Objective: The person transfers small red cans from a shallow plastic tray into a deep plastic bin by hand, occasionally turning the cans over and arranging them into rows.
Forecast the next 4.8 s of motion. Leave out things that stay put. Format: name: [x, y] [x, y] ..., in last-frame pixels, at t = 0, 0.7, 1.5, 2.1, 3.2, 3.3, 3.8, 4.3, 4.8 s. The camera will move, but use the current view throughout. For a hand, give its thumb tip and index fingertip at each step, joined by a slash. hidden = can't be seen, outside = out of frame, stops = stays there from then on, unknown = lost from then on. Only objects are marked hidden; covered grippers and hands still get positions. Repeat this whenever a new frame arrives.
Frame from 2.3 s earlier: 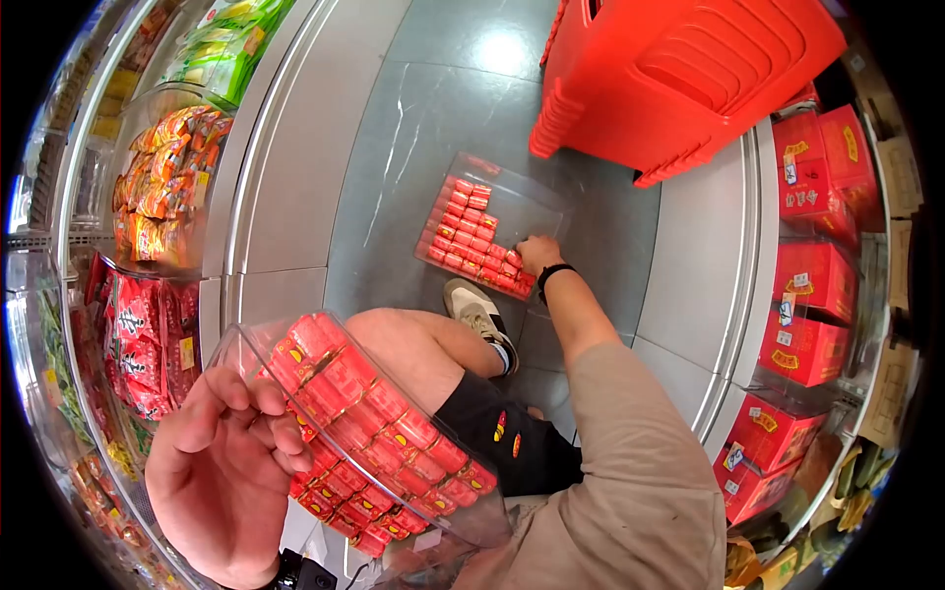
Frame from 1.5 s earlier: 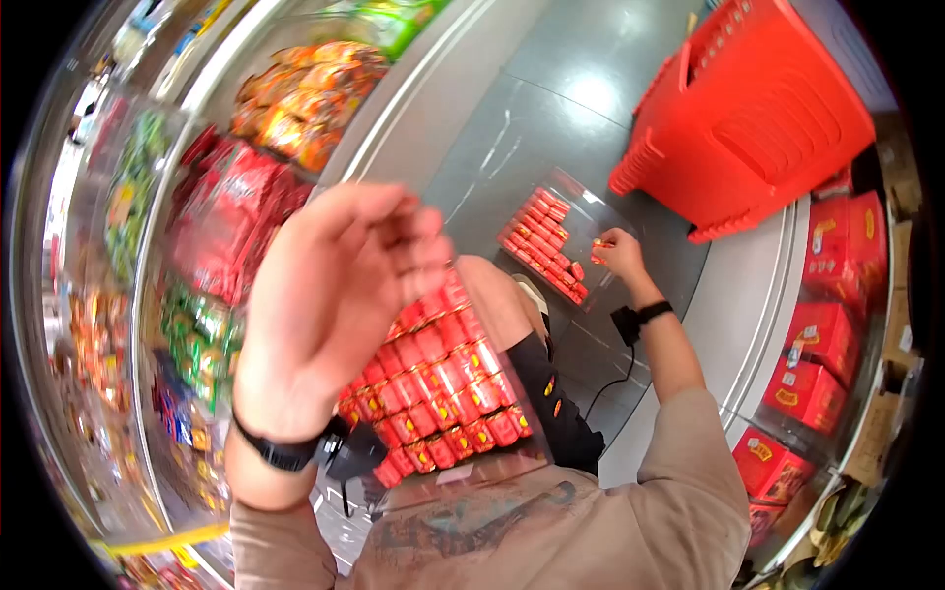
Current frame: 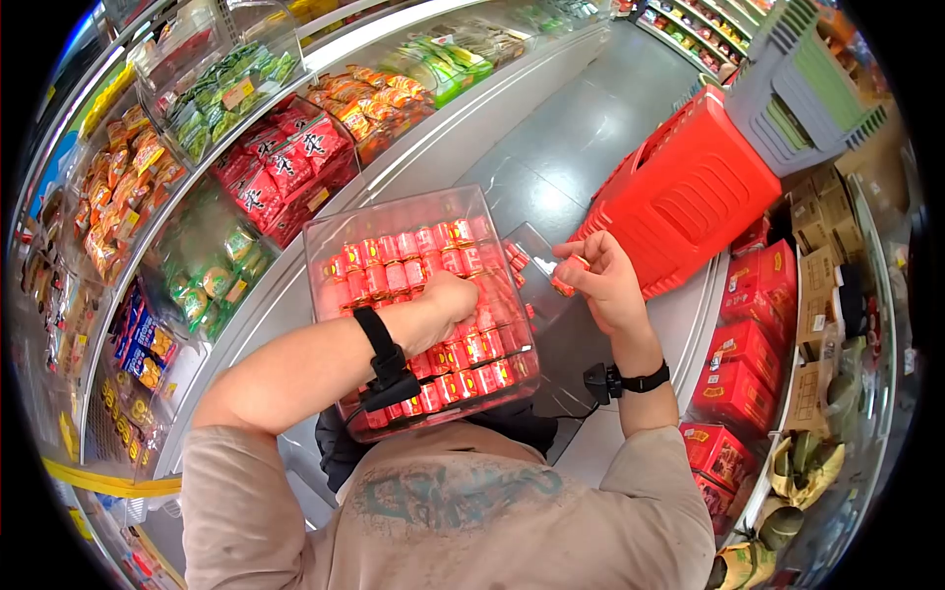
deep clear plastic bin: [422, 313] [427, 312] [421, 310] [435, 305] [476, 258] [474, 259] [466, 260] [442, 283] [432, 310]
small red can: [565, 277] [547, 261] [460, 300] hidden hidden hidden hidden hidden hidden
small red can: hidden hidden hidden hidden [520, 299] [518, 297] [534, 287] [572, 227] [460, 279]
small red can: hidden hidden hidden hidden hidden hidden hidden [597, 234] [527, 242]
left hand: [471, 292]/[474, 299] [497, 264]/[501, 273] [470, 299]/[469, 303] [473, 294]/[466, 288] [491, 279]/[475, 263] [488, 281]/[474, 264] [488, 274]/[470, 264] [488, 257]/[485, 250] [473, 254]/[474, 260]
right hand: [563, 269]/[585, 254] [538, 264]/[560, 250] [550, 231]/[543, 231] [556, 277]/[560, 282] [526, 296]/[532, 296] [523, 295]/[527, 295] [532, 286]/[540, 286] [578, 236]/[585, 224] [508, 254]/[513, 238]

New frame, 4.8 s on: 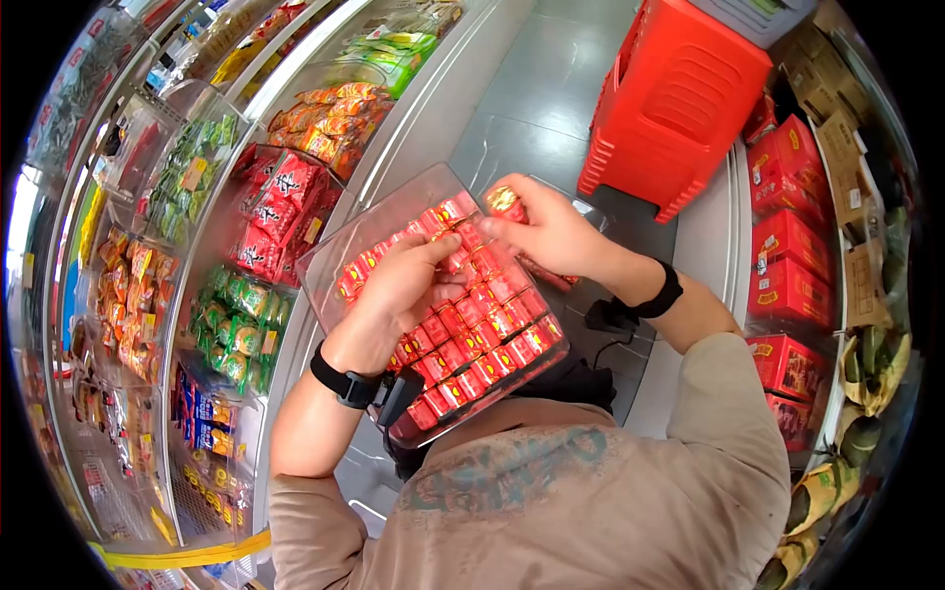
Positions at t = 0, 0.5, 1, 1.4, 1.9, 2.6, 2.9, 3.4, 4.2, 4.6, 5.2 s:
small red can: [452, 265] [452, 296] [456, 289] hidden hidden hidden hidden hidden hidden hidden hidden
small red can: [505, 205] [552, 203] [557, 207] [504, 223] [468, 223] [482, 226] [479, 223] [489, 216] [453, 285] [441, 279] hidden
left hand: [456, 237]/[460, 241] [461, 279]/[462, 280] [469, 276]/[471, 276] [454, 235]/[453, 249] [473, 281]/[478, 290] [469, 262]/[480, 274] [469, 263]/[480, 276] [468, 261]/[472, 279] [451, 268]/[454, 277] [436, 254]/[446, 268] [436, 295]/[438, 295]
right hand: [489, 225]/[491, 206] [531, 220]/[532, 204] [542, 226]/[540, 208] [517, 240]/[501, 200] [476, 235]/[483, 205] [489, 240]/[496, 216] [488, 239]/[494, 214] [492, 225]/[495, 207] [480, 234]/[489, 215] [516, 195]/[523, 192] [567, 186]/[566, 190]

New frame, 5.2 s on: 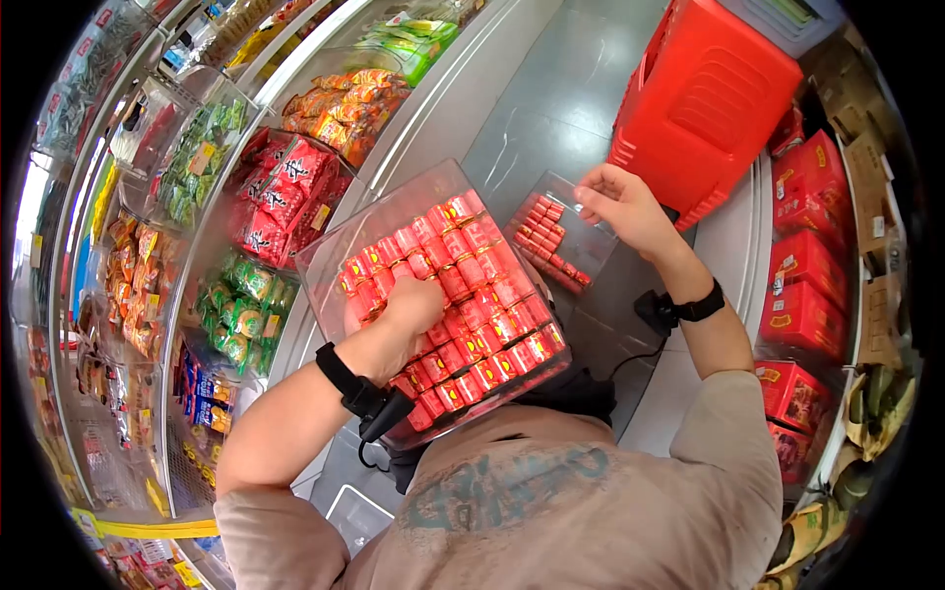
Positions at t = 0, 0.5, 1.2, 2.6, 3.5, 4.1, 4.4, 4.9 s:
deep clear plastic bin: [434, 305] [451, 289] [478, 233] [421, 315] [441, 303] [418, 316] [408, 313] [430, 304]
small red can: hidden hidden [568, 270] [401, 277] [429, 323] hidden hidden hidden
small red can: hidden hidden hidden [461, 266] [501, 286] [488, 296] [452, 317] [401, 315]
left hand: [438, 292]/[440, 292] [449, 280]/[448, 282] [455, 238]/[445, 231] [411, 273]/[422, 286] [425, 302]/[435, 310] [459, 324]/[446, 288] [473, 336]/[452, 297] [415, 321]/[418, 290]
right hand: [579, 189]/[578, 194] [586, 244]/[587, 241] [578, 265]/[577, 267] [452, 273]/[455, 248] [497, 273]/[499, 248] [488, 278]/[499, 262] [465, 321]/[465, 300] [525, 257]/[526, 237]

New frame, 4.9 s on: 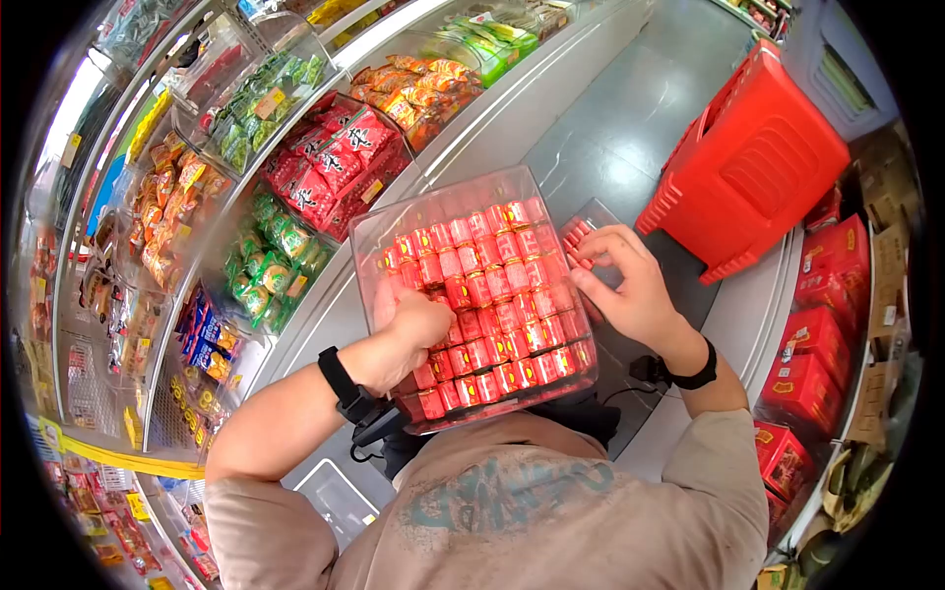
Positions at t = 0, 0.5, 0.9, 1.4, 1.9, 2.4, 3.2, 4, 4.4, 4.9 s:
deep clear plastic bin: [472, 299] [475, 300] [504, 282] [512, 264] [514, 256] [522, 261] [456, 284] [472, 304] stops
small red can: hidden hidden hidden hidden hidden hidden [510, 257] [426, 317] [429, 306] hidden
small red can: hidden hidden hidden hidden hidden hidden [544, 258] [619, 262] [627, 268] [583, 280]
left hand: [454, 313]/[463, 284] [444, 303]/[449, 292] [477, 292]/[462, 285] [475, 266]/[471, 262] [469, 252]/[465, 253] [468, 247]/[466, 247] [497, 272]/[496, 259] [429, 301]/[429, 290] [431, 306]/[427, 292] [498, 332]/[467, 307]
right hand: [582, 274]/[587, 256] [622, 245]/[625, 243] [594, 279]/[603, 274] [585, 290]/[590, 288] [587, 261]/[596, 250] [596, 254]/[603, 248] [531, 278]/[543, 237] [609, 283]/[625, 250] [618, 290]/[635, 257] [574, 310]/[593, 275]

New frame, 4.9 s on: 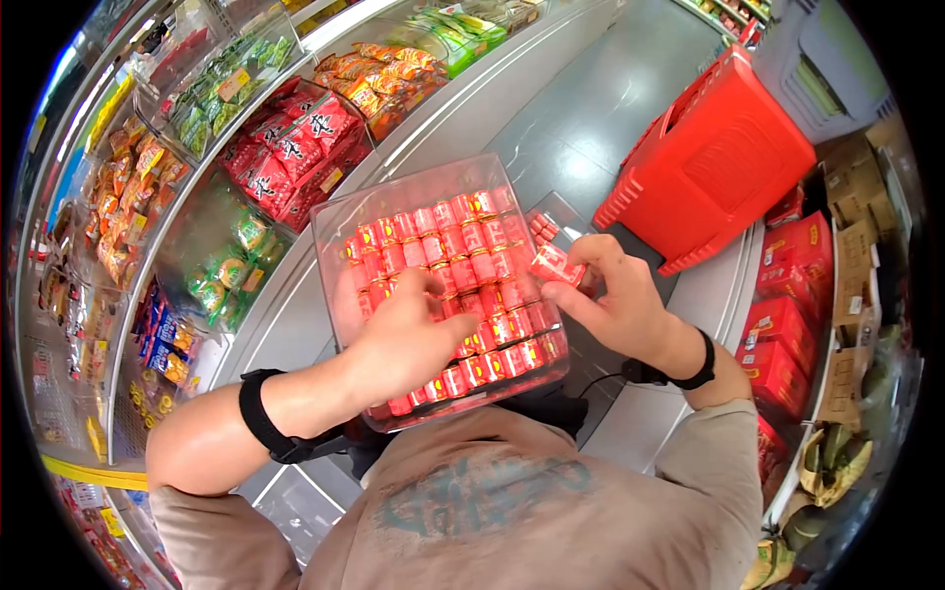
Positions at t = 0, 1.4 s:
deep clear plastic bin: [440, 294] [456, 273]
small red can: [558, 267] [502, 288]
left hand: [470, 322]/[435, 297] [519, 287]/[507, 293]
right hand: [550, 297]/[569, 261] [594, 280]/[598, 283]

